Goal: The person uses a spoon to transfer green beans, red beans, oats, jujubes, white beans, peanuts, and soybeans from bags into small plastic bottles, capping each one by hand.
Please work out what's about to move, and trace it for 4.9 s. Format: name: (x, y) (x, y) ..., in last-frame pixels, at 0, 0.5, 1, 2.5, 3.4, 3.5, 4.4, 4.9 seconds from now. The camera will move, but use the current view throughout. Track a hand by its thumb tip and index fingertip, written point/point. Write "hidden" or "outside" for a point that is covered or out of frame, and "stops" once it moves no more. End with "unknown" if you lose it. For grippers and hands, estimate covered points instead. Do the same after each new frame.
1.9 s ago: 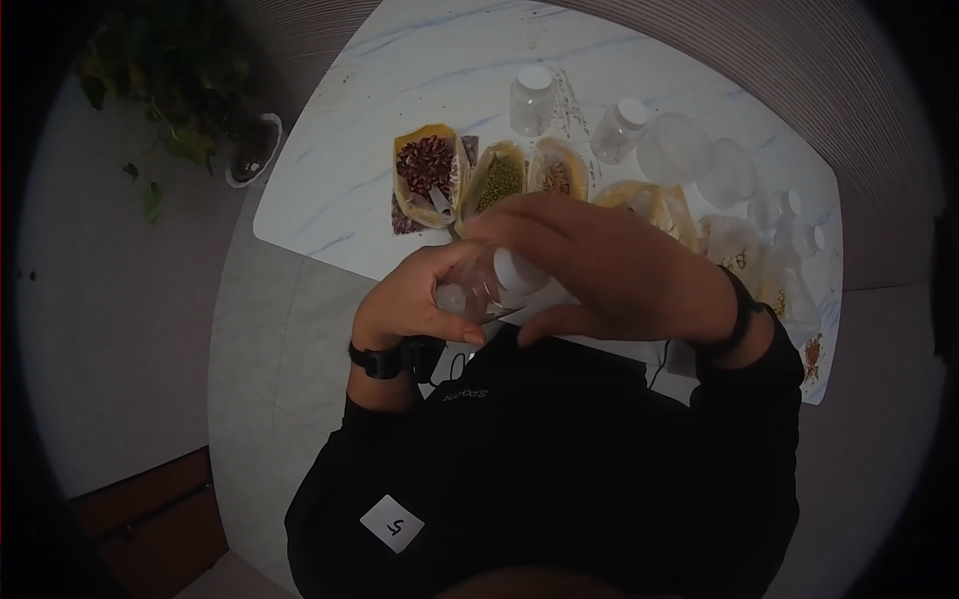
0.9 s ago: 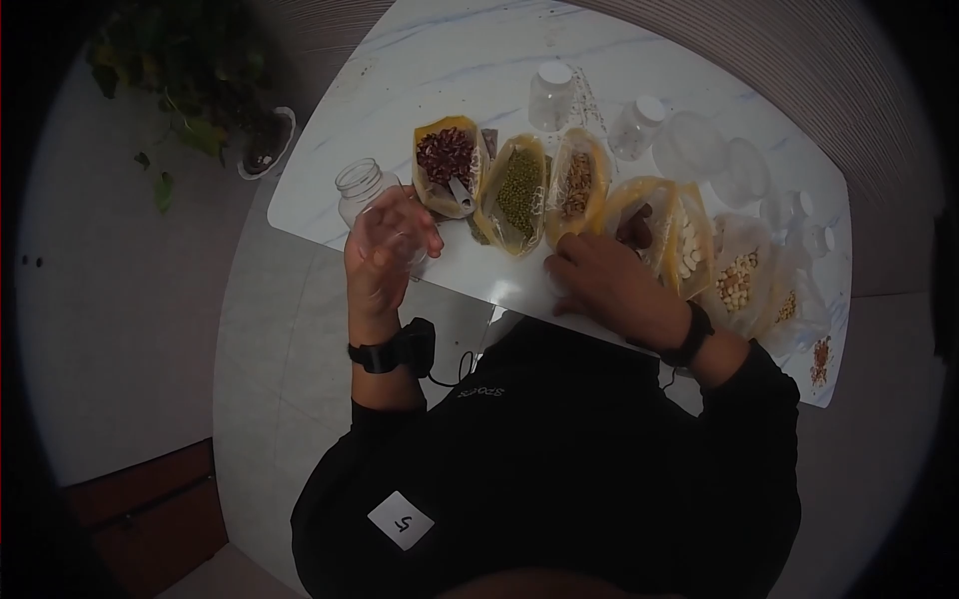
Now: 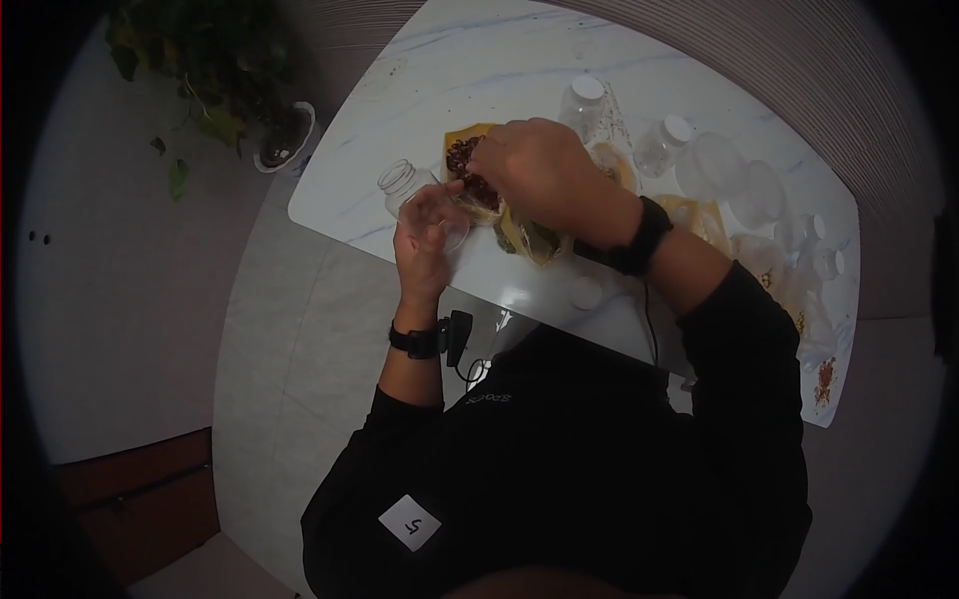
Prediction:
clear plastic bottle: (420, 201) (428, 201) (502, 239) (504, 212) (493, 210) (495, 212) (491, 201) (494, 201)
metal spoon: (487, 176) (483, 165) (587, 175) (564, 178) (595, 173) (600, 164) (589, 167) (577, 192)
left hand: (435, 231)/(440, 186) (448, 226)/(443, 188) (522, 280)/(513, 211) (536, 253)/(507, 198) (527, 246)/(486, 195) (528, 249)/(487, 193) (520, 246)/(495, 189) (522, 242)/(494, 185)
right hand: (481, 174)/(492, 168) (497, 152)/(501, 146) (612, 163)/(611, 160) (624, 204)/(607, 189) (638, 152)/(620, 158) (654, 145)/(633, 150) (613, 172)/(608, 160) (604, 173)/(594, 180)

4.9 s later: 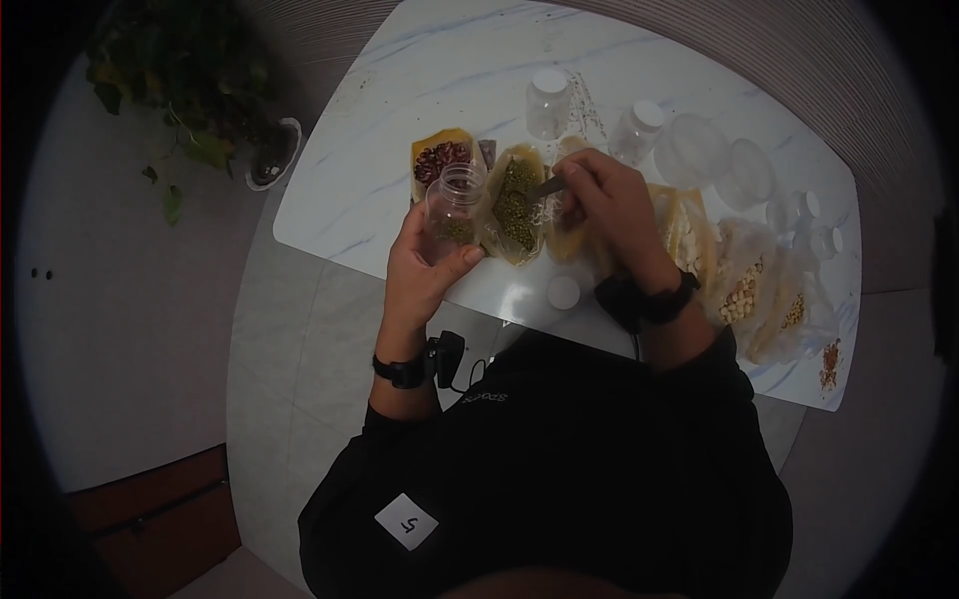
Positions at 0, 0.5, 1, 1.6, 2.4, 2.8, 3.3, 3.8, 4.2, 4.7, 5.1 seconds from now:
clear plastic bottle: (454, 210) (469, 222) (463, 215) (452, 213) (471, 218) (451, 208) (452, 212) (469, 222) (460, 212) stops
metal spoon: (539, 192) (549, 165) (517, 169) (536, 197) (514, 180) (531, 175) (551, 181) (519, 178) (541, 159) (533, 191) (560, 161)
left hand: (484, 249)/(455, 193) (492, 260)/(464, 204) (481, 259)/(466, 198) (475, 257)/(458, 202) (488, 258)/(474, 205) (471, 248)/(459, 203) (475, 251)/(459, 208) (491, 258)/(472, 209) (481, 254)/(467, 208) stops
right hand: (567, 169)/(559, 176) (622, 139)/(594, 143) (584, 196)/(572, 179) (566, 171)/(553, 181) (581, 200)/(570, 179) (558, 180)/(552, 167) (593, 151)/(573, 159) (590, 169)/(568, 159) (580, 168)/(571, 149) (554, 182)/(546, 188) (622, 133)/(597, 138)

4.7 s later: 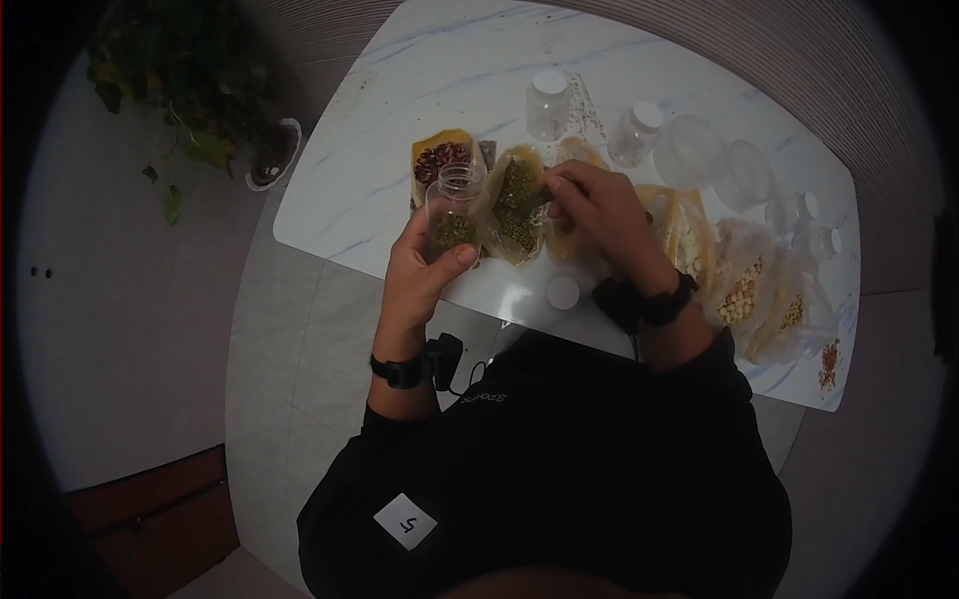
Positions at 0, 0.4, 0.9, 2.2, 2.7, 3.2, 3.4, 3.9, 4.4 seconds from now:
clear plastic bottle: (456, 210) (460, 212) (468, 219) (443, 269) (446, 253) (446, 251) (446, 254) (439, 254) (453, 235)
metal spoon: (533, 192) (560, 161) (509, 182) (536, 217) (550, 193) (551, 187) (544, 191) (540, 179) (554, 181)
left hand: (475, 247)/(463, 202) (479, 252)/(462, 209) (485, 257)/(469, 207) (422, 301)/(471, 239) (418, 282)/(478, 225) (419, 283)/(479, 220) (417, 286)/(478, 223) (416, 288)/(466, 229) (461, 270)/(454, 210)
right hand: (554, 182)/(546, 189) (622, 134)/(597, 139) (572, 199)/(561, 176) (561, 183)/(554, 189) (587, 162)/(575, 168) (595, 161)/(580, 161) (585, 162)/(571, 163) (566, 166)/(560, 161) (588, 154)/(572, 161)

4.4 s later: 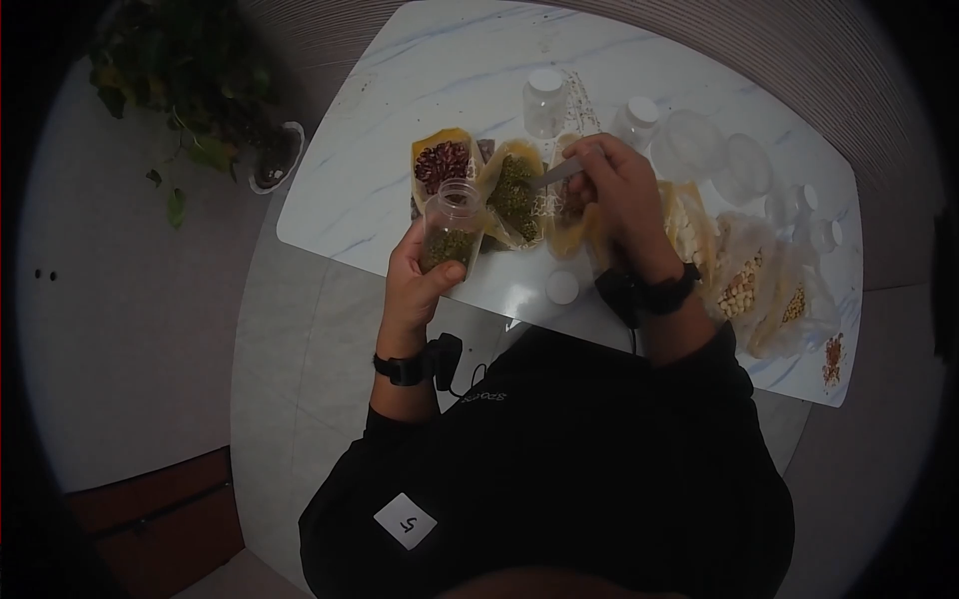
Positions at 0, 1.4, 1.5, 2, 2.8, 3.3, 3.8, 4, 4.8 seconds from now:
clear plastic bottle: (451, 231) (446, 219) (445, 218) (472, 224) (455, 220) (447, 216) (463, 219) (472, 224) (470, 224)
metal spoon: (550, 177) (523, 189) (530, 182) (555, 149) (528, 156) (528, 194) (552, 152) (537, 163) (518, 179)
left hand: (459, 264)/(452, 207) (446, 253)/(451, 196) (448, 250)/(446, 197) (491, 254)/(472, 210) (460, 253)/(461, 202) (451, 247)/(449, 194) (483, 252)/(461, 202) (493, 254)/(467, 203) (479, 256)/(468, 194)
right hand: (583, 149)/(568, 156) (543, 184)/(535, 185) (553, 175)/(541, 181) (623, 127)/(595, 127) (580, 171)/(567, 154) (541, 186)/(537, 192) (620, 128)/(591, 129) (607, 140)/(581, 138) (544, 184)/(537, 171)

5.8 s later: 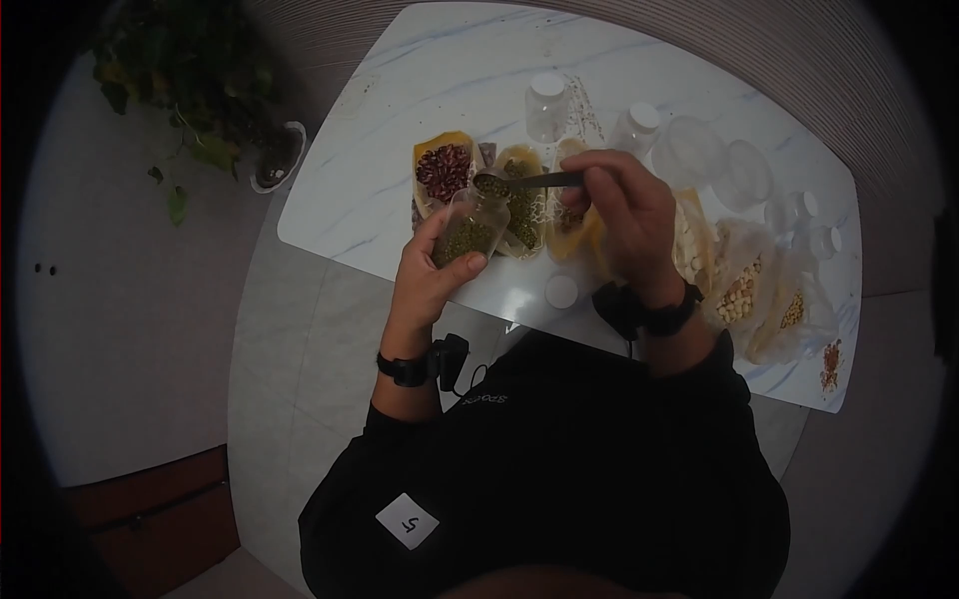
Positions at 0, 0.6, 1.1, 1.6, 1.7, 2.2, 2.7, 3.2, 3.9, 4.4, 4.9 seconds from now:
clear plastic bottle: (470, 228) (457, 219) (454, 218) (477, 225) (477, 225) (468, 221) (462, 222) (468, 220) (456, 217) (446, 218) (467, 225)
metal spoon: (523, 181) (533, 182) (537, 208) (552, 162) (535, 176) (531, 161) (528, 188) (557, 163) (534, 164) (531, 202) (554, 156)
left hand: (486, 256)/(469, 205) (467, 251)/(456, 196) (465, 249)/(456, 196) (490, 253)/(476, 209) (491, 254)/(476, 208) (476, 251)/(466, 203) (469, 253)/(459, 203) (483, 253)/(467, 205) (470, 254)/(457, 196) (462, 247)/(443, 194) (490, 258)/(465, 207)
right hand: (594, 167)/(570, 161) (565, 171)/(555, 164) (557, 179)/(549, 189) (623, 139)/(595, 139) (606, 154)/(579, 151) (571, 175)/(562, 158) (544, 190)/(537, 183) (618, 135)/(592, 138) (587, 173)/(573, 156) (543, 187)/(533, 191) (619, 135)/(590, 135)

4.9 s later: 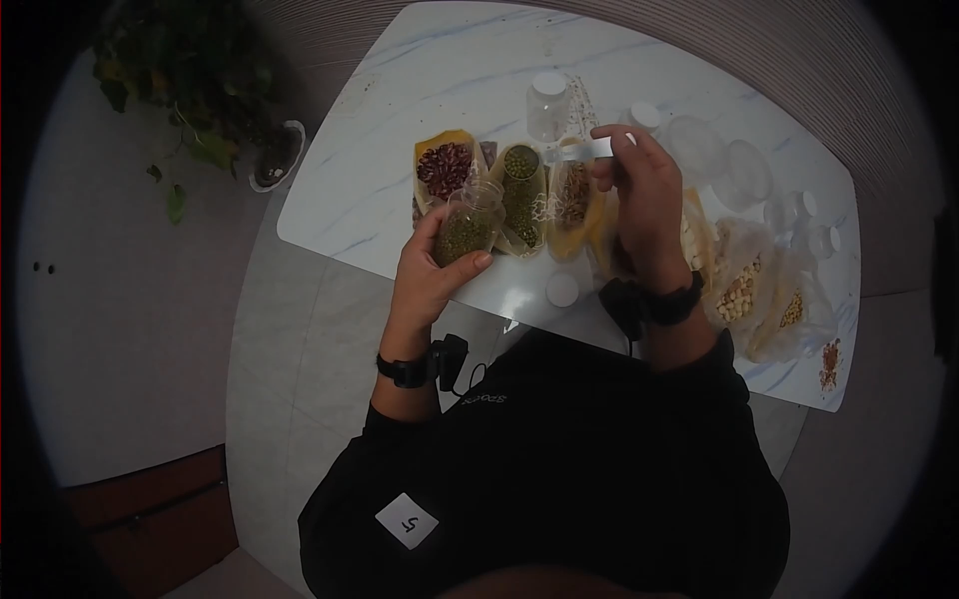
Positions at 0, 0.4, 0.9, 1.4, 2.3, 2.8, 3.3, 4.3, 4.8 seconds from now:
clear plastic bottle: (469, 223) (470, 218) (451, 212) (446, 215) (467, 222) (456, 217) (457, 217) (452, 222) (445, 219)
metal spoon: (556, 154) (513, 180) (537, 185) (535, 199) (508, 190) (528, 197) (547, 194) (528, 164) (516, 190)
left hand: (492, 256)/(466, 205) (489, 253)/(464, 199) (472, 249)/(449, 186) (466, 247)/(445, 191) (484, 258)/(466, 195) (475, 253)/(454, 191) (485, 253)/(456, 192) (465, 258)/(463, 195) (460, 253)/(448, 188)
right hand: (621, 134)/(593, 134) (573, 183)/(556, 166) (562, 170)/(556, 161) (561, 171)/(546, 180) (567, 206)/(557, 187) (545, 187)/(548, 188) (574, 160)/(559, 174) (574, 185)/(561, 166) (540, 194)/(531, 184)

